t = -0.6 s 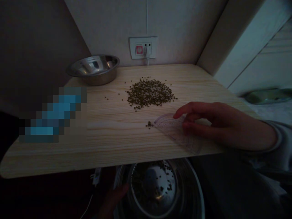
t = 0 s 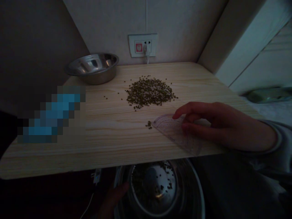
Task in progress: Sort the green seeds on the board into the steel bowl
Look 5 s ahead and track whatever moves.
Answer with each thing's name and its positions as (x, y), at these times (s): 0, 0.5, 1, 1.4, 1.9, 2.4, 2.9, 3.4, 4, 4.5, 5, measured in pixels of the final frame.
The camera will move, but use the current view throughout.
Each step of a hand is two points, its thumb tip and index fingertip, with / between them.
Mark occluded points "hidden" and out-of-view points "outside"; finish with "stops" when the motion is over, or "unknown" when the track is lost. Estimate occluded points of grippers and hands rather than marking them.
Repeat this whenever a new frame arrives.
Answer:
clear plastic protractor: (177, 131) (177, 127) (176, 128) (176, 128) (176, 130) (179, 130) (180, 129) (181, 124) (180, 126) (176, 123) (173, 128)
single green seed: (155, 122) (156, 120) (155, 119) (155, 119) (155, 119) (155, 119) (157, 119) (156, 119) (155, 118) (153, 117) (153, 116)
left hand: (124, 177)/(126, 161) (121, 175)/(123, 159) (121, 174)/(125, 160) (122, 174)/(126, 159) (125, 176)/(126, 160) (122, 174)/(126, 160) (123, 175)/(126, 157) (119, 174)/(123, 161) (122, 177)/(123, 164) (123, 178)/(124, 164) (118, 185)/(117, 179)
right hand: (183, 128)/(174, 122) (183, 122)/(174, 117) (182, 123)/(172, 117) (182, 124)/(172, 118) (180, 126)/(171, 120) (183, 125)/(173, 120) (183, 124)/(175, 118) (183, 118)/(177, 114) (183, 119)/(176, 115) (179, 118)/(172, 113) (177, 123)/(170, 117)

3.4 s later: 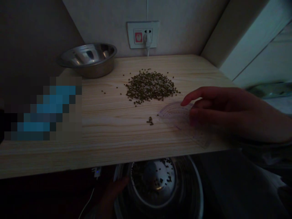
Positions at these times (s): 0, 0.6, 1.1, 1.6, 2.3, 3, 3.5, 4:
clear plastic protractor: (185, 120) (185, 122) (180, 119) (177, 124) (176, 128) (197, 110) (202, 95) (177, 78)
large steel bowl with domed center: (158, 185) (158, 185) (157, 185) (158, 185) (157, 185) hidden hidden (158, 177)
left hand: (119, 171)/(124, 158) (123, 174)/(123, 161) (124, 175)/(124, 162) (118, 182)/(117, 176) (117, 178)/(119, 169) unknown
right hand: (188, 114)/(181, 110) (188, 115)/(180, 110) (184, 114)/(175, 109) (182, 119)/(173, 112) (182, 128)/(176, 120) (202, 108)/(197, 104) (208, 95)/(197, 87) (191, 69)/(177, 61)

